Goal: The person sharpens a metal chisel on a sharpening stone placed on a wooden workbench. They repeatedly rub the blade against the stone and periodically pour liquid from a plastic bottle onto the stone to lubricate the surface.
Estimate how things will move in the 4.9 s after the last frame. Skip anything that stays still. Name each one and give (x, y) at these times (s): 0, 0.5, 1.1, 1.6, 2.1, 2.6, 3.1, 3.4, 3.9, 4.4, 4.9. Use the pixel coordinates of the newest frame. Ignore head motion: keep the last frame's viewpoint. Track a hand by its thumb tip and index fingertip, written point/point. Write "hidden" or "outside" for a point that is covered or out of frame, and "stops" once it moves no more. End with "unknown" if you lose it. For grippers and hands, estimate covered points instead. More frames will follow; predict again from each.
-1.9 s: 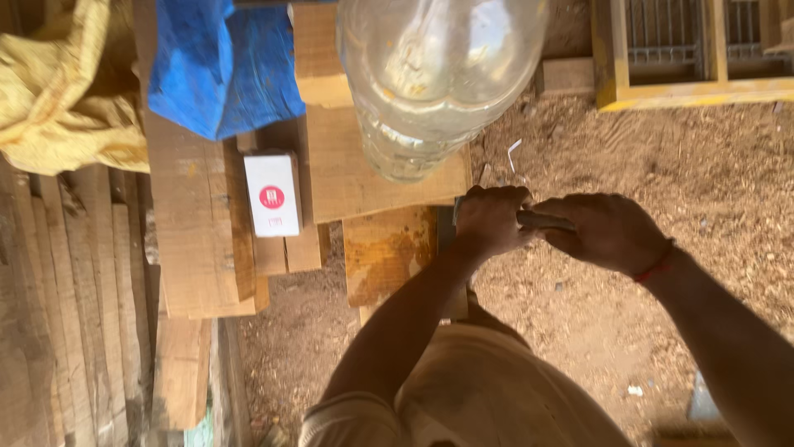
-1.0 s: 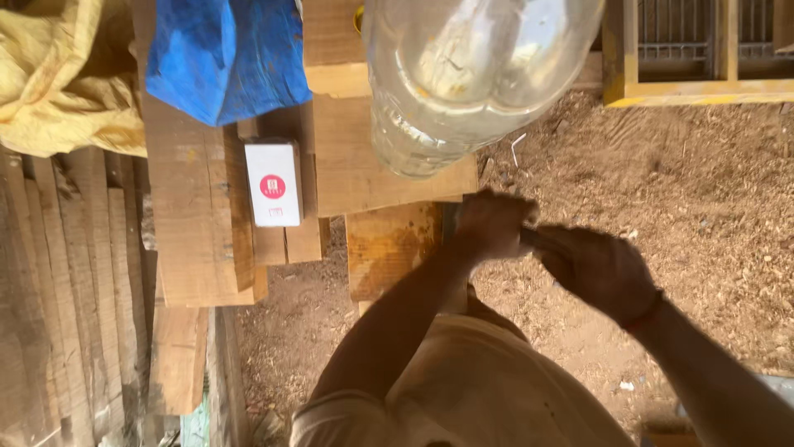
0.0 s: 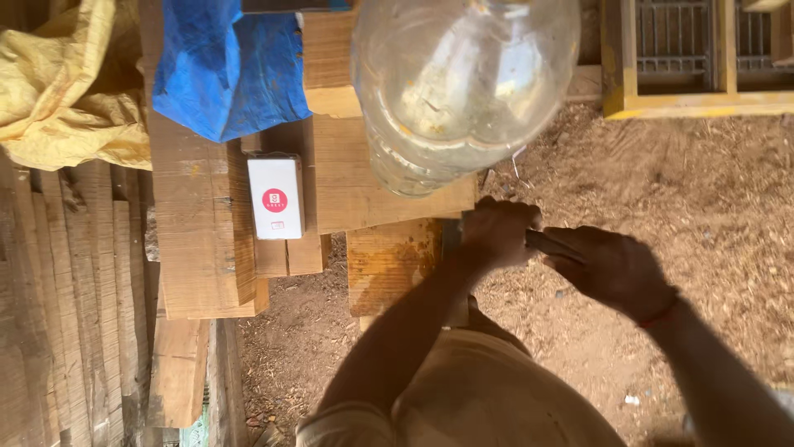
wide-bladed metal chisel: (531, 238) (538, 227) (543, 273) (534, 291) (521, 303) (507, 306) (508, 301) (511, 253) (511, 252) (511, 250) (506, 255)
left hand: (543, 257)/(534, 241) (550, 228)/(532, 228) (550, 274)/(534, 265) (548, 289)/(532, 270) (527, 302)/(523, 280) (514, 303)/(510, 282) (511, 306)/(508, 286) (517, 262)/(513, 244) (516, 264)/(513, 248) (509, 255)/(504, 241) (512, 259)/(506, 247)
right hand: (551, 268)/(541, 240) (562, 248)/(543, 230) (556, 294)/(536, 281) (547, 303)/(533, 280) (537, 324)/(520, 292) (526, 313)/(512, 284) (522, 314)/(513, 284) (528, 278)/(521, 256) (525, 279)/(521, 249) (518, 267)/(509, 248) (513, 287)/(506, 250)

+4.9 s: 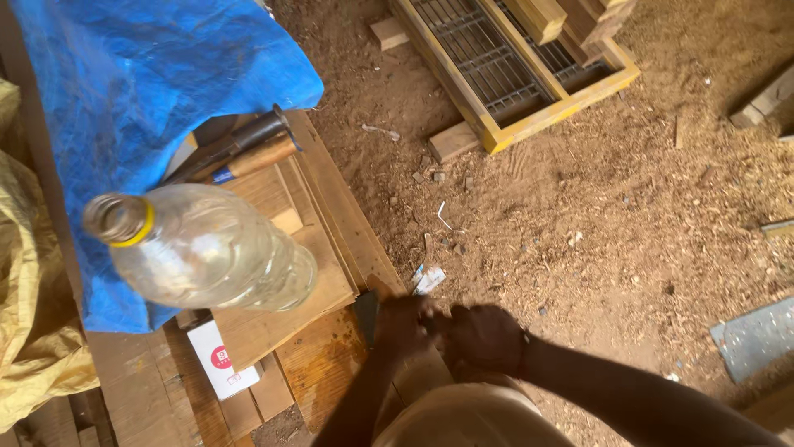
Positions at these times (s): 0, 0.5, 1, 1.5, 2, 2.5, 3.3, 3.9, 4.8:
wide-bladed metal chisel: (433, 323) (432, 325) (433, 325) (441, 335) (438, 344) (445, 350) (429, 306) (442, 341) (439, 326)
left hand: (442, 324)/(435, 315) (441, 328)/(434, 322) (445, 325)/(438, 321) (452, 330)/(442, 331) (451, 339)/(443, 336) (454, 342)/(446, 339) (442, 304)/(434, 299) (451, 346)/(443, 337) (448, 328)/(439, 316)
right hand: (447, 350)/(428, 320) (443, 348)/(431, 324) (449, 345)/(430, 323) (453, 353)/(436, 341) (450, 360)/(435, 341) (456, 367)/(433, 344) (445, 320)/(429, 306) (450, 362)/(442, 329) (452, 342)/(436, 324)

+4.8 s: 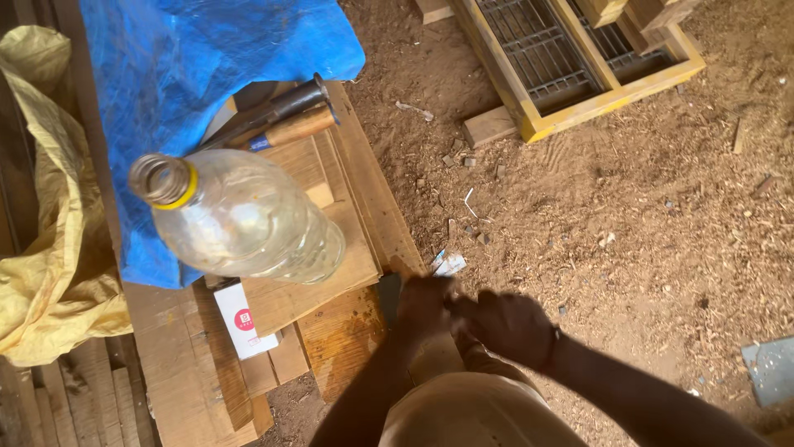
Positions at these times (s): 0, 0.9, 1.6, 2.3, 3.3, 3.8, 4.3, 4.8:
wide-bladed metal chisel: (455, 305) (456, 278) (467, 358) (457, 306) (463, 284) (453, 284) (505, 363) (506, 385)
left hand: (464, 309)/(456, 297) (477, 288)/(463, 276) (481, 359)/(470, 330) (476, 324)/(465, 294) (479, 290)/(465, 282) (460, 296)/(438, 253) (441, 397)/(426, 351) (435, 400)/(423, 394)
right hand: (467, 322)/(453, 303) (467, 295)/(448, 283) (464, 370)/(455, 348) (457, 323)/(455, 311) (475, 303)/(456, 296) (491, 296)/(466, 283) (553, 389)/(543, 344) (553, 412)/(544, 366)

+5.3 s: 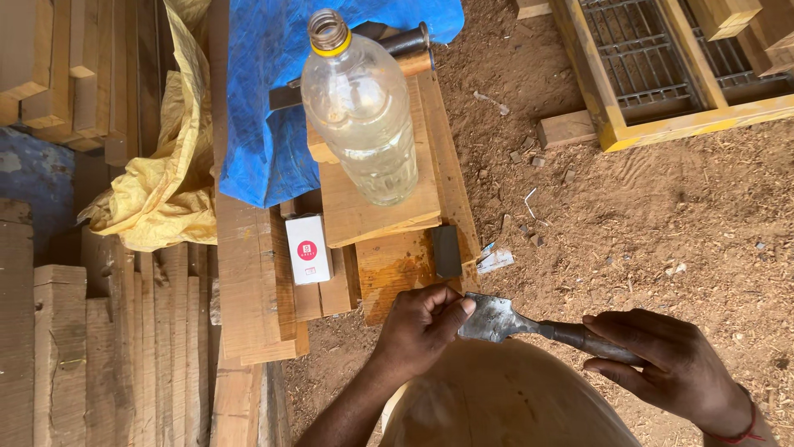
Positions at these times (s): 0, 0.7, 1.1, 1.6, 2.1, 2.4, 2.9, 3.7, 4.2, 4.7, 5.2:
wide-bladed metal chisel: (546, 329) (540, 332) (538, 325) (536, 317) (523, 321) (521, 319) (522, 322) (475, 320) (431, 319) (451, 310) (481, 260)
clear plastic bottle with yellow neck ring: (360, 115) (360, 115) (360, 115) (360, 115) (360, 115) (360, 115) (360, 115) (360, 115) (360, 115) (480, 140) (554, 263)
left hand: (469, 306)/(458, 321) (467, 302)/(444, 326) (464, 310)/(460, 313) (459, 314)/(463, 301) (449, 292)/(459, 292) (449, 298)/(457, 288) (450, 298)/(453, 305) (419, 306)/(427, 315) (385, 332)/(394, 330) (402, 317)/(410, 322) (452, 256)/(458, 260)
right hand: (594, 377)/(587, 319) (591, 379)/(581, 322) (584, 368)/(581, 317) (582, 358)/(580, 310) (572, 357)/(558, 311) (570, 350)/(554, 313) (569, 325)/(548, 347) (507, 312)/(497, 327) (361, 191)/(431, 71) (468, 218)/(486, 124) (537, 296)/(515, 222)

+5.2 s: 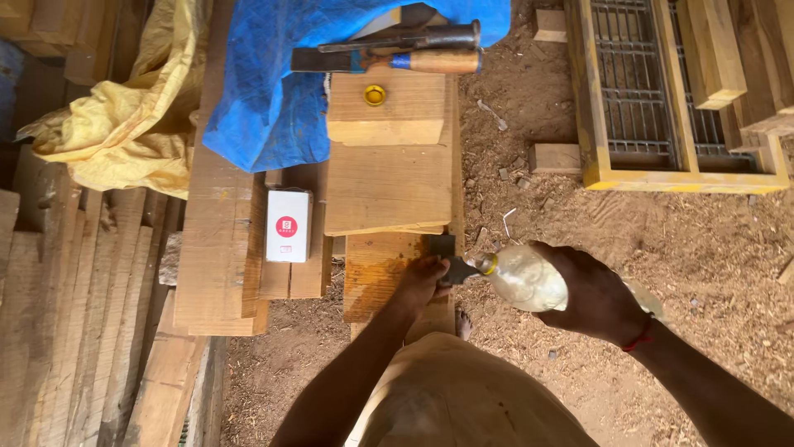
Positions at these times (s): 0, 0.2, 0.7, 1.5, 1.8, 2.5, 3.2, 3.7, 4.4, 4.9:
wide-bladed metal chisel: (474, 269) (470, 266) (472, 261) (485, 268) (488, 263) (482, 259) (492, 268) (494, 291) (490, 287) (486, 300)
clear plastic bottle with yellow neck ring: (561, 287) (570, 293) (560, 289) (448, 108) (420, 108) (452, 98) stops
left hand: (446, 260)/(450, 264) (447, 254)/(451, 260) (448, 255)/(452, 257) (445, 261)/(443, 262) (441, 252)/(440, 253) (435, 252)/(436, 252) (448, 300)/(444, 259) (459, 325)/(445, 271) (450, 316)/(449, 265) (448, 322)/(445, 275)
right hand: (536, 316)/(531, 240) (539, 317)/(528, 246) (525, 314)/(516, 243) (419, 162)/(485, 27) (398, 160)/(456, 38) (495, 269)/(480, 201) (514, 281)/(504, 262) (494, 289)/(467, 268) stops

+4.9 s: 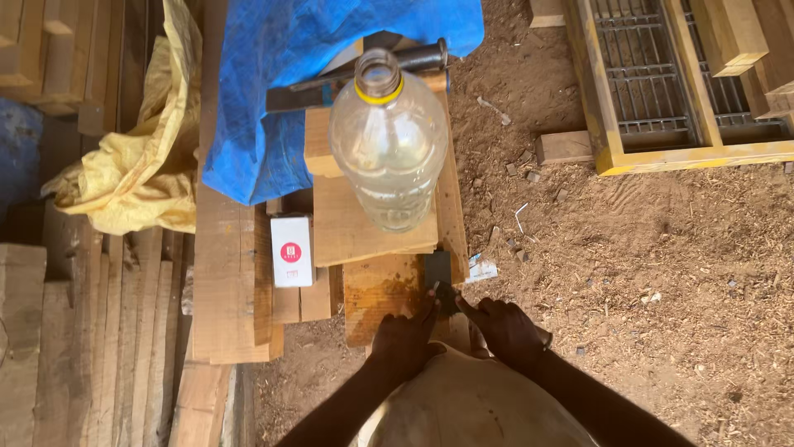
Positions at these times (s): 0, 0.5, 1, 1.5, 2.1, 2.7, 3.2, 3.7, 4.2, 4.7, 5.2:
wide-bladed metal chisel: (479, 314) (477, 314) (479, 289) (478, 290) (479, 298) (475, 295) (474, 295) (486, 288) (489, 280) (490, 270) (486, 277)
left hand: (441, 340)/(436, 292) (443, 331)/(437, 283) (443, 322)/(439, 274) (442, 323)/(435, 276) (437, 335)/(430, 286) (436, 318)/(433, 269) (438, 333)/(432, 277) (449, 316)/(445, 263) (452, 314)/(449, 261) stops
right hand: (485, 307)/(460, 284) (485, 308)/(458, 286) (482, 296)/(461, 275) (477, 301)/(457, 279) (485, 307)/(454, 284) (470, 291)/(454, 269) (471, 297)/(453, 275) (481, 290)/(457, 268) (484, 287)/(462, 263) (483, 280)/(461, 256) (484, 289)/(465, 262)

